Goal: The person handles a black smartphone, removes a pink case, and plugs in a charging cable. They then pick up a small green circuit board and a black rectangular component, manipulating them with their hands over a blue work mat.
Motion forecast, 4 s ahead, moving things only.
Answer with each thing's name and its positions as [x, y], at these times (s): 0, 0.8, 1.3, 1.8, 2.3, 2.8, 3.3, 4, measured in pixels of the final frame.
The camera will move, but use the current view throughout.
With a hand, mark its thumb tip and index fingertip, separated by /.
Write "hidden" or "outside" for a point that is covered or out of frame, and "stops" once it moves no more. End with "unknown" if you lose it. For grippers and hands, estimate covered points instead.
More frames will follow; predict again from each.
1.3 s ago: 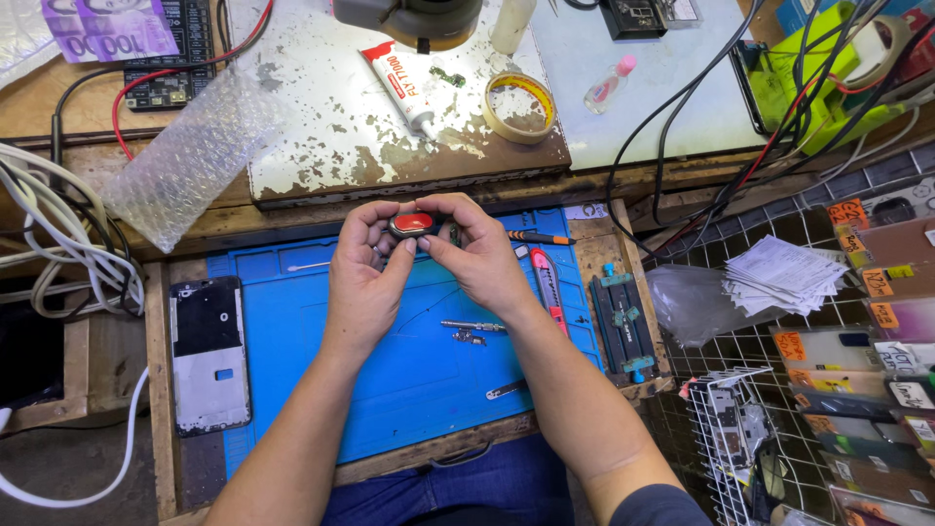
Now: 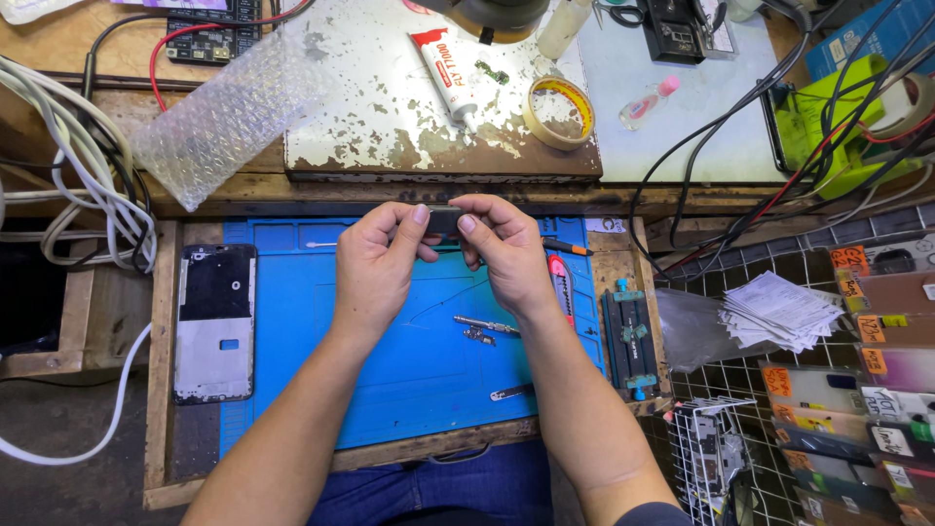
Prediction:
small black oval device with red face: [443, 221] [438, 218] [438, 218] [438, 218] [440, 218] [434, 217] [424, 204] [347, 154]
left hand: [425, 210]/[433, 223] [408, 203]/[425, 219] [409, 204]/[426, 220] [412, 205]/[426, 221] [414, 206]/[427, 220] [410, 204]/[423, 213] [407, 208]/[400, 192] [346, 175]/[331, 161]

